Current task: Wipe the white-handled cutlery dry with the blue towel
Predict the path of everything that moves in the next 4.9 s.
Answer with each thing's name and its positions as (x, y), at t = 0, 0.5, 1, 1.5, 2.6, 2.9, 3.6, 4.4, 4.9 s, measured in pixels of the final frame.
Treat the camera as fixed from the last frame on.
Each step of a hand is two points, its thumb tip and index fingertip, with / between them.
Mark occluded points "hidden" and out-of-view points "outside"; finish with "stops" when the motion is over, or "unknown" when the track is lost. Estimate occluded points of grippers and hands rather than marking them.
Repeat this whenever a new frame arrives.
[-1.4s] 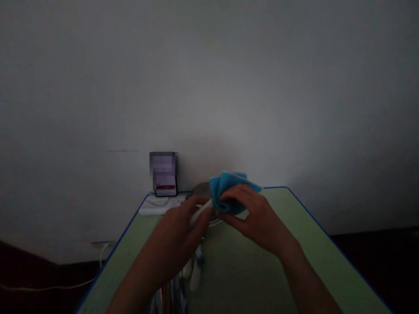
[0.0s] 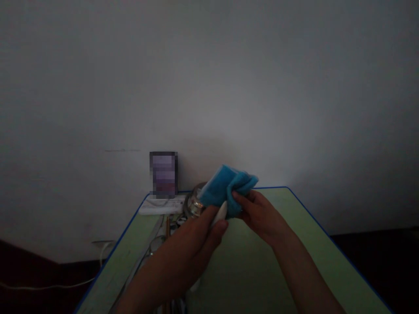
white-handled fork: (223, 210) (220, 212) (217, 209) (219, 209) (206, 196) (211, 215) (210, 215) (208, 215) (267, 204)
blue towel: (229, 188) (237, 182) (242, 180) (241, 181) (215, 214) (225, 233) (219, 225) (234, 264) (271, 265)
left hand: (226, 224)/(227, 220) (220, 227)/(226, 214) (215, 226)/(223, 219) (219, 221)/(220, 229) (211, 201)/(200, 192) (196, 197)/(197, 201) (206, 203)/(205, 209) (195, 199)/(195, 202) (256, 223)/(253, 209)
right hand: (231, 193)/(224, 196) (234, 191)/(234, 202) (236, 190)/(234, 199) (238, 186)/(237, 197) (214, 220)/(212, 219) (225, 233)/(225, 232) (216, 217)/(220, 224) (242, 264)/(237, 246) (282, 222)/(276, 223)

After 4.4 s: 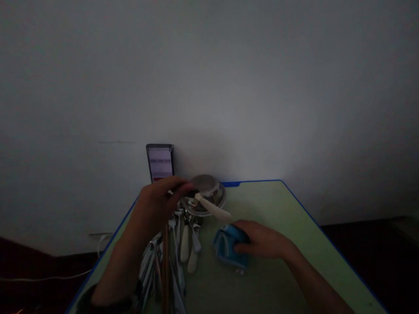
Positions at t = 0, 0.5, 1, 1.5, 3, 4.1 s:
white-handled fork: (206, 203) (262, 195) (292, 191) (292, 191) (292, 194) (292, 194)
blue towel: (230, 247) (263, 244) stops
brown wooden chopsticks: (166, 266) (166, 266) (166, 266) (166, 266) (166, 266) (157, 277)
left hand: (193, 187)/(193, 189) (250, 210)/(248, 198) (255, 230)/(255, 225) (255, 235)/(255, 229) (237, 221)/(236, 224) (156, 235)/(157, 229)
right hand: (237, 247)/(233, 232) (275, 210)/(270, 211) (290, 194)/(292, 189) (290, 192)/(293, 187) (266, 204)/(265, 204) (195, 243)/(198, 242)

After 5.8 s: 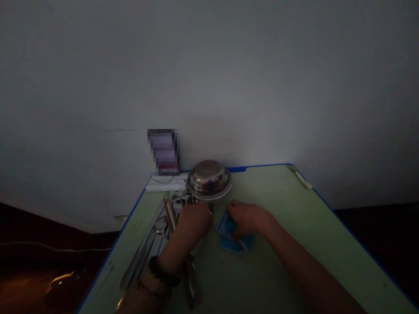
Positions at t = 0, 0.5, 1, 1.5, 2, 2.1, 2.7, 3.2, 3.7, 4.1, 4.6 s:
blue towel: (234, 235) (260, 206) (266, 161) (254, 172) (270, 153) (269, 153) (252, 176) (247, 213) (248, 221) (255, 215) (248, 208)
white-handled fork: hidden (204, 231) (206, 176) (211, 184) (209, 181) (207, 181) (219, 190) (228, 201) (226, 198) (220, 200) (219, 199)
right hand: (234, 238)/(229, 218) (268, 176)/(259, 171) (281, 141)/(278, 142) (278, 141)/(263, 148) (294, 135)/(275, 138) (289, 136)/(272, 140) (257, 182)/(243, 182) (243, 204)/(238, 191) (247, 196)/(242, 200) (248, 200)/(243, 200) (243, 187)/(247, 195)

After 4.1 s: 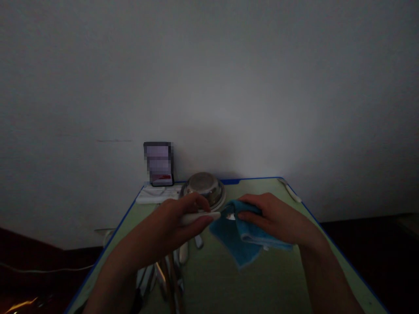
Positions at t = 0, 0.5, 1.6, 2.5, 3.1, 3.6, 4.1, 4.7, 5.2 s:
blue towel: (246, 231) (240, 224) (241, 219) (243, 227) stops
left hand: (211, 219)/(209, 214) (214, 218)/(202, 235) (209, 219)/(208, 226) (210, 223)/(205, 234) stops
right hand: (240, 217)/(235, 216) (235, 205)/(238, 212) (242, 208)/(240, 212) (239, 213)/(242, 220) (240, 214)/(246, 221) (240, 214)/(246, 221) (241, 214)/(241, 219) (241, 215)/(241, 219) (245, 215)/(243, 219)

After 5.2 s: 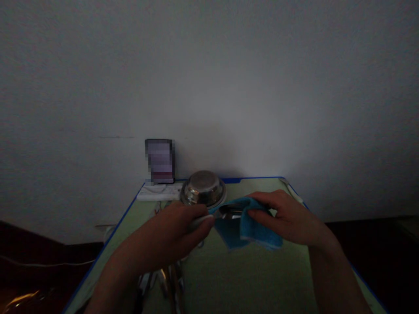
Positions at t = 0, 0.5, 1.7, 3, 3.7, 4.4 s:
blue towel: (248, 224) (249, 224) (248, 228) (231, 247) (247, 245) (248, 243)
white-handled fork: (209, 217) (209, 217) (211, 218) (202, 221) (213, 228) (215, 228)
left hand: (214, 222)/(207, 231) (214, 221)/(209, 230) (215, 221)/(208, 233) (207, 225)/(221, 213) (211, 238)/(217, 226) (213, 235)/(219, 229)
right hand: (250, 214)/(248, 218) (250, 213)/(247, 217) (241, 214)/(246, 220) (221, 226)/(207, 206) (235, 224)/(234, 230) (232, 225)/(242, 231)

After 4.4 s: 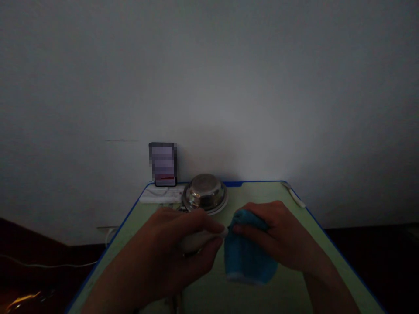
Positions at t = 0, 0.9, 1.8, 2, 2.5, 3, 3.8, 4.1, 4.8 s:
blue towel: (247, 249) (259, 240) (261, 245) (252, 241) (256, 255) (255, 242) (266, 250) (263, 244) (254, 248)
white-handled fork: (216, 234) (224, 217) (220, 222) (217, 221) (215, 226) (220, 219) (225, 212) (220, 213) (218, 222)
left hand: (213, 241)/(219, 235) (200, 232)/(204, 217) (208, 237)/(208, 223) (211, 236)/(207, 222) (208, 240)/(204, 231) (215, 231)/(204, 226) (201, 214)/(204, 200) (197, 215)/(185, 230) unknown
right hand: (232, 231)/(242, 237) (240, 217)/(253, 227) (245, 224)/(235, 216) (236, 217)/(238, 220) (245, 237)/(228, 223) (238, 214)/(242, 222) (249, 232)/(241, 217) (248, 232)/(243, 220) (238, 241)/(243, 237)

